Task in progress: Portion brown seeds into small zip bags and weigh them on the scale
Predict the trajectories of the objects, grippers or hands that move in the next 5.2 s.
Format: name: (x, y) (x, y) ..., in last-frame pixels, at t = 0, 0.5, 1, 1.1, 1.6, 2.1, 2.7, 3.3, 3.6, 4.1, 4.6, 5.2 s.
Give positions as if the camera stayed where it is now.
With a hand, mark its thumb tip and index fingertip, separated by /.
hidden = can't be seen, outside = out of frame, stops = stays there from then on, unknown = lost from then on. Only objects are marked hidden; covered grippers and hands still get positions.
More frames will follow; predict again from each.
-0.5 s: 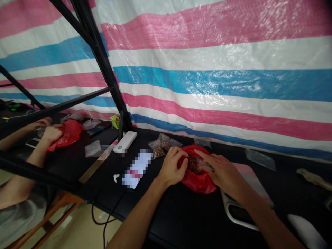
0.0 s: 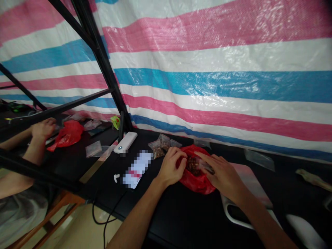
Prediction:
small clear zip bag: (204, 166) (209, 164) (234, 172) (234, 174) (237, 177) (236, 174) (210, 165) (205, 168) (232, 169) (239, 176) (239, 174) (232, 163)
left hand: (186, 158)/(188, 159) (186, 158)/(189, 160) (196, 173)/(196, 167) (204, 188)/(202, 173) (190, 168)/(196, 169) (180, 160)/(184, 164) (180, 159)/(184, 165) (182, 160)/(185, 166) (181, 159)/(184, 165) (182, 159)/(184, 166) (184, 160)/(185, 167) (190, 165)/(192, 167)
right hand: (204, 166)/(195, 153) (205, 164)/(198, 153) (233, 180)/(224, 156) (239, 181)/(232, 151) (243, 176)/(238, 149) (235, 185)/(225, 158) (211, 164)/(202, 158) (205, 168)/(193, 153) (222, 169)/(213, 161) (242, 176)/(230, 156) (237, 182)/(228, 158) (228, 159)/(226, 148)

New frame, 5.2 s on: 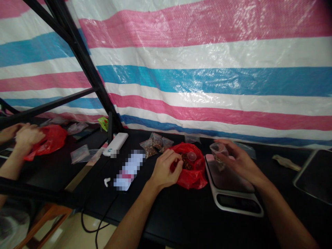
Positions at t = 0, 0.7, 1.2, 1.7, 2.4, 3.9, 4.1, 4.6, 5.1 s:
small clear zip bag: (219, 156) (190, 163) (187, 167) stops
left hand: (181, 162)/(183, 163) (182, 165)/(191, 160) (185, 159)/(188, 163) (183, 157)/(186, 160) (183, 157)/(185, 159) (185, 159)/(187, 161) (185, 159)/(187, 161) (186, 160)/(188, 162) (189, 162)/(190, 161)
right hand: (216, 152)/(213, 142) (195, 155)/(195, 158) (189, 163)/(188, 164) (191, 161)/(193, 164) stops

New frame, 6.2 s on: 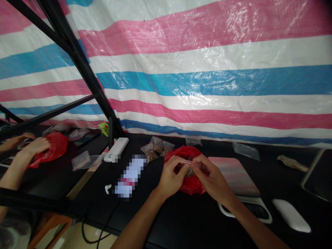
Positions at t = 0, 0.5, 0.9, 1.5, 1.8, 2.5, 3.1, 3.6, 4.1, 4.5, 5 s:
small clear zip bag: (189, 169) (190, 169) (190, 170) (190, 170) (190, 170) (190, 170) (191, 169) (155, 148) (155, 145) stops
small clear zip bag: (193, 142) (193, 142) (193, 142) (193, 142) (193, 142) (193, 142) (193, 142) (193, 142) (193, 142) (196, 141) (173, 154)
left hand: (189, 165)/(191, 165) (189, 165)/(191, 165) (189, 165)/(191, 165) (189, 165)/(190, 166) (189, 165)/(191, 165) (188, 164)/(189, 165) (188, 166)/(190, 167) (150, 144)/(152, 144) (160, 150)/(161, 145) (166, 153)/(168, 151) (174, 154)/(174, 147)
right hand: (192, 164)/(192, 168) (192, 164)/(192, 168) (192, 164)/(191, 167) (192, 164)/(191, 167) (192, 164)/(191, 166) (192, 164)/(191, 167) (191, 165)/(191, 168) (198, 161)/(193, 159) (206, 149)/(201, 150) (201, 144)/(197, 146) (186, 168)/(178, 167)

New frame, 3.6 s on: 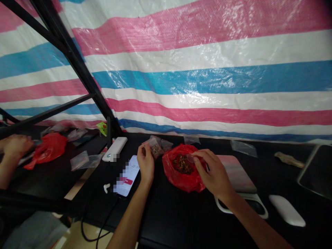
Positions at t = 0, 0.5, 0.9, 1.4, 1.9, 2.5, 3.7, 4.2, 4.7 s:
small clear zip bag: (191, 140) (191, 140) (194, 139) (170, 152) (162, 152) (167, 154) (170, 156) (170, 156) (174, 159)
small clear plastic cup: (190, 158) (190, 158) (190, 158) (191, 160) (191, 162) (192, 164) (189, 164) (190, 166) (188, 157)
left hand: (148, 143)/(150, 143) (158, 149)/(159, 144) (164, 151)/(166, 150) (171, 152)/(172, 146) (164, 156)/(162, 155) (173, 161)/(169, 155) (183, 161)/(177, 156) (182, 162)/(178, 155) (178, 161)/(178, 156)
right hand: (195, 159)/(191, 157) (203, 147)/(199, 148) (199, 142)/(195, 145) (184, 166)/(176, 165) (199, 165)/(184, 157) (196, 168)/(187, 161) (189, 168)/(185, 162) (192, 169)/(184, 162) (192, 161)/(188, 152)

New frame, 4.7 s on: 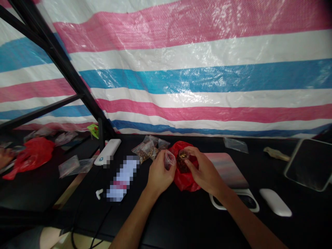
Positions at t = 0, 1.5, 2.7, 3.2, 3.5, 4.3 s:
small clear zip bag: (169, 160) (165, 158) (170, 162) (172, 163) (163, 158) (162, 159)
small clear plastic cup: (183, 156) (187, 158) (180, 158) (177, 160) (184, 159) (182, 166)
left hand: (174, 161)/(173, 156) (173, 159)/(168, 157) (172, 160)/(174, 157) (178, 165)/(177, 157) (169, 156)/(166, 158) (171, 167)/(168, 158)
right hand: (187, 160)/(183, 151) (192, 161)/(182, 156) (183, 162)/(179, 153) (184, 166)/(175, 156) (188, 161)/(180, 157) (186, 170)/(177, 160)

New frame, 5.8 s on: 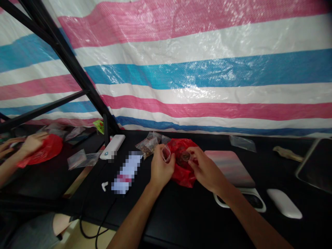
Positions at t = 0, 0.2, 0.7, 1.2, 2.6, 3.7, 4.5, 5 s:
small clear zip bag: (166, 154) (175, 158) (175, 160) (172, 158) (178, 163) (166, 155) (177, 161) (178, 163)
small clear plastic cup: (186, 157) (184, 153) (181, 154) (190, 148) (188, 158) (188, 161) (181, 156) (192, 150)
red plastic bag of seeds: (183, 163) (183, 163) (183, 163) (183, 163) (183, 163) (182, 160) (183, 155) (183, 155)
left hand: (173, 154)/(169, 150) (179, 158)/(178, 156) (181, 160)/(179, 156) (178, 157)/(176, 158) (182, 169)/(178, 161) (172, 161)/(170, 155) (183, 161)/(179, 157) (183, 164)/(174, 160)
right hand: (192, 161)/(186, 153) (188, 158)/(183, 149) (191, 161)/(178, 154) (198, 153)/(189, 142) (193, 161)/(187, 156) (191, 165)/(184, 159) (190, 162)/(178, 155) (194, 153)/(192, 147)

